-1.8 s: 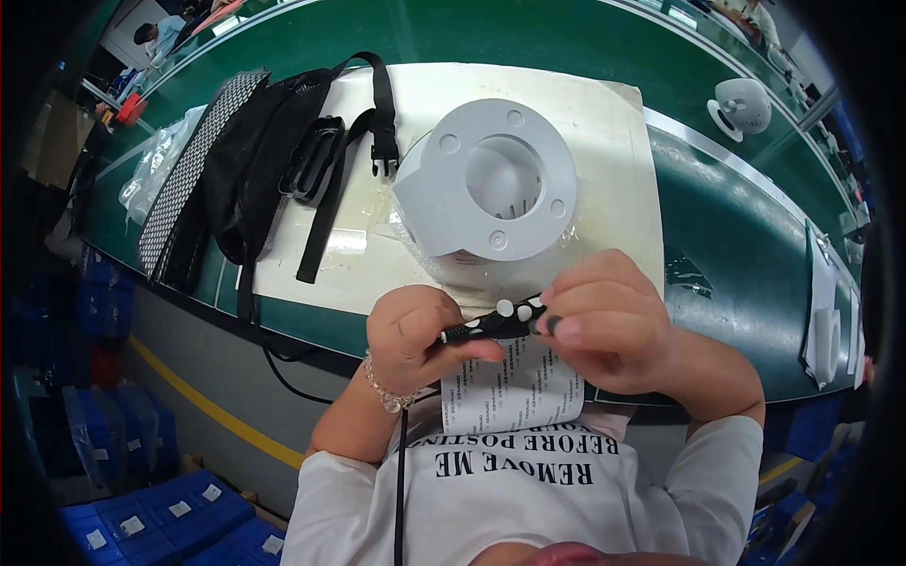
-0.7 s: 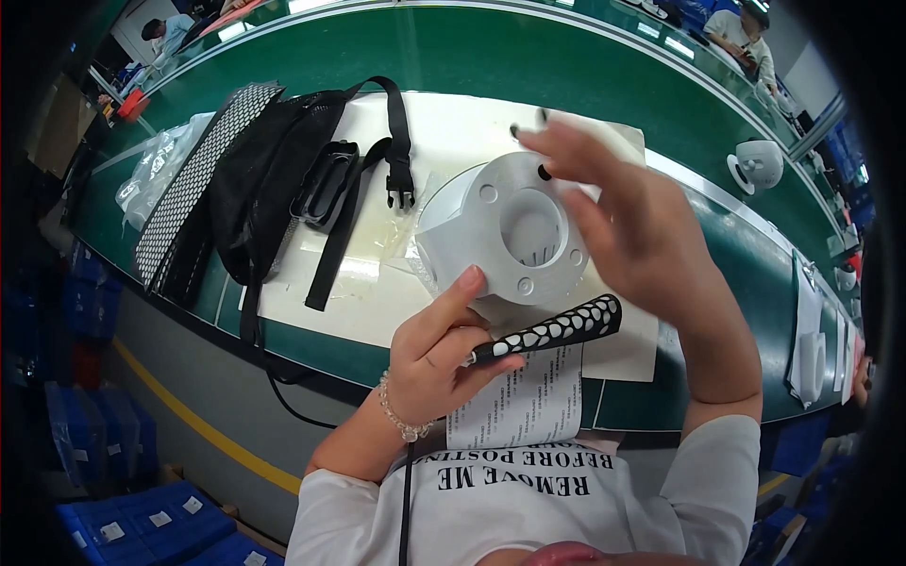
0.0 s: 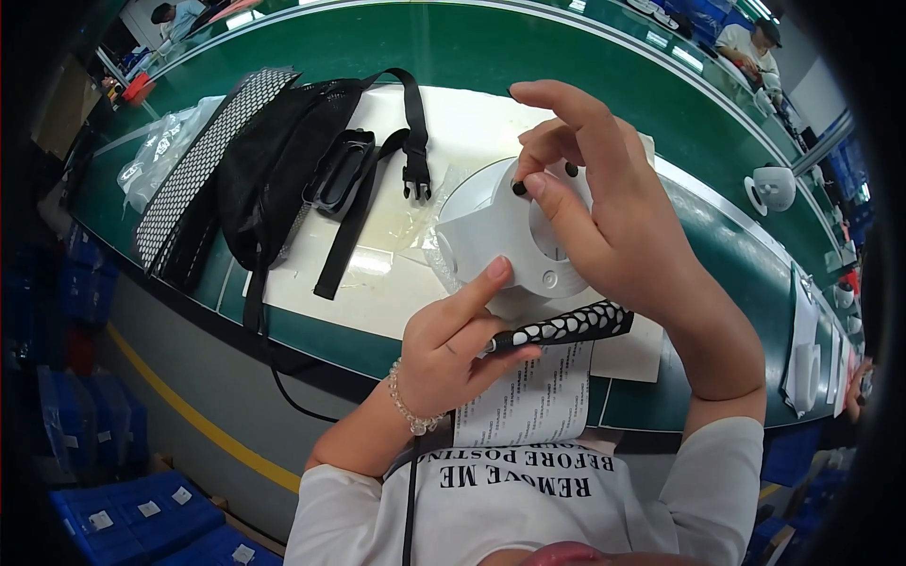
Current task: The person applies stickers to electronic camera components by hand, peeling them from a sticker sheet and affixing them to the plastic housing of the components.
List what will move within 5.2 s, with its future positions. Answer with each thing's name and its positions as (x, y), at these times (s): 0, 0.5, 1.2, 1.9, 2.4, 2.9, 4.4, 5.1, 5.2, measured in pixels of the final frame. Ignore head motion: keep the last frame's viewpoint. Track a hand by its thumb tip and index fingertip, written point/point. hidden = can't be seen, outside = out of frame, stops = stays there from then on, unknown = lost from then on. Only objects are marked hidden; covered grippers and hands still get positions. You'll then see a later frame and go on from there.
white plastic camera housing: (510, 233) (503, 236) (515, 225) (529, 228) (528, 228) (527, 228) (765, 171) (826, 237) (826, 237)
sticker sheet with printed white backing: (529, 382) (526, 384) (527, 389) (525, 401) (529, 403) (536, 385) (573, 369) (551, 234) (542, 242)
round black sticker: (512, 91) (507, 133) (554, 280) (550, 282) (550, 282) (550, 282) hidden hidden hidden
round black sticker: hidden hidden hidden hidden (545, 350) (596, 253) hidden hidden hidden
left hand: (529, 350)/(491, 337) (531, 346)/(499, 328) (532, 342)/(494, 328) (530, 367)/(492, 339) (523, 392)/(475, 358) (527, 363)/(478, 346) (544, 318)/(501, 290) (590, 88)/(579, 92) (577, 95)/(571, 93)
right hand: (552, 180)/(519, 98) (558, 197)/(510, 144) (564, 283)/(562, 276) (538, 369)/(552, 329) (547, 368)/(560, 349) (608, 258)/(603, 252) (749, 144)/(735, 137) unknown

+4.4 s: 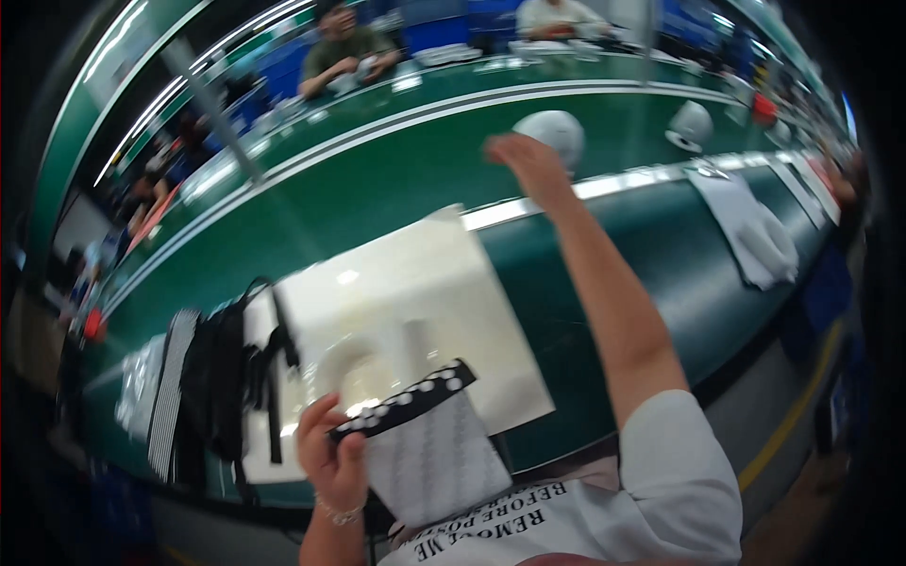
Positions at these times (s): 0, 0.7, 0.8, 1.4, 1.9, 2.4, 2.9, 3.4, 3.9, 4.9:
white plastic camera housing: (552, 141) (708, 128) stops
sticker sheet with printed white backing: (428, 453) (410, 347) (415, 354) (424, 355) (416, 357) (420, 356) (418, 351) (423, 353) (422, 353) (427, 358)
left hand: (364, 435)/(346, 426) (361, 222)/(363, 226) (363, 230)/(365, 227) (374, 235)/(374, 231) (374, 235)/(377, 234) (366, 238)/(368, 240) (369, 238)/(368, 247) (373, 238)/(369, 253) stops

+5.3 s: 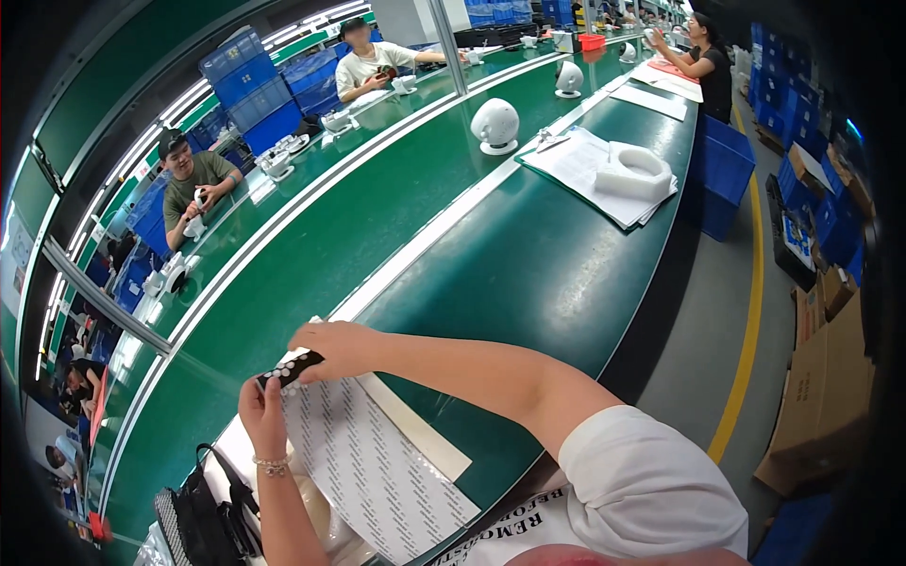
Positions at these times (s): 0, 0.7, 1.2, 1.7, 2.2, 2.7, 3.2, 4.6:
left hand: (275, 379)/(274, 380) (287, 378)/(267, 360) (290, 378)/(273, 367) (289, 378)/(273, 368) (274, 380)/(264, 369) (268, 380)/(259, 369) (274, 379)/(262, 368) (289, 371)/(280, 369)

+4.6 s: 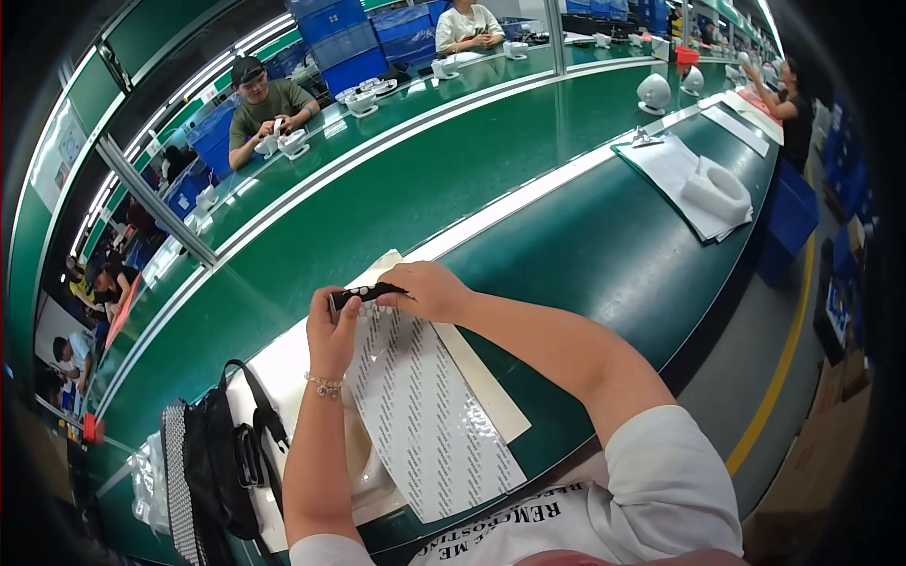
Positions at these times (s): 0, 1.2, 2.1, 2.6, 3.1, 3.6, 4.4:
left hand: (357, 297)/(344, 294) (381, 294)/(365, 274) (377, 307)/(364, 292) (363, 307)/(353, 296) stops
right hand: (380, 302)/(386, 288) (399, 294)/(402, 279) (393, 305)/(397, 288) (384, 308)/(387, 291) stops

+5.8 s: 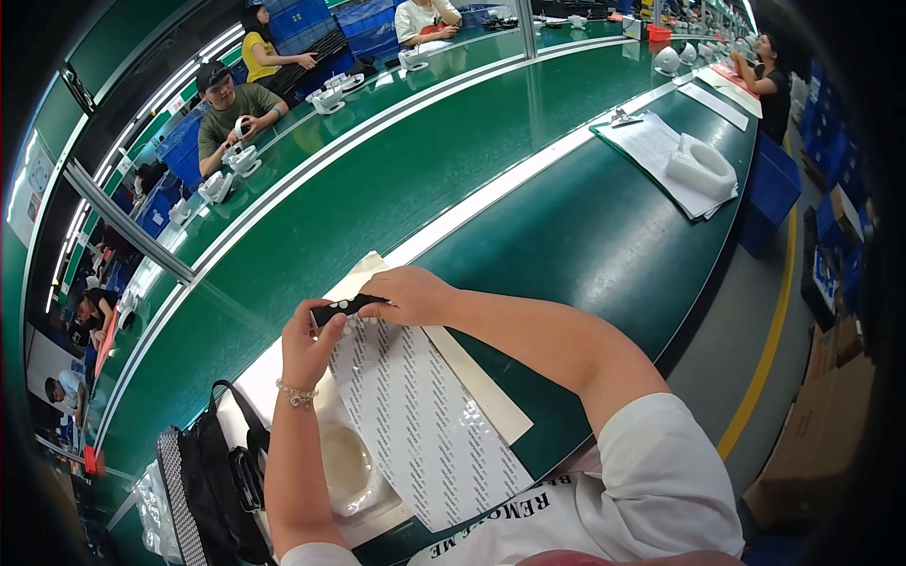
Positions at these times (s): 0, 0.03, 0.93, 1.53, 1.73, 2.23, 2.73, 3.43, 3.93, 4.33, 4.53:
sticker sheet with printed white backing: (413, 413) (414, 413) (397, 389) (396, 370) (387, 372) (397, 373) (428, 402) (414, 406) stops
right hand: (362, 316)/(369, 301) (362, 316)/(369, 301) (554, 345)/(470, 429) (704, 440)/outside unknown

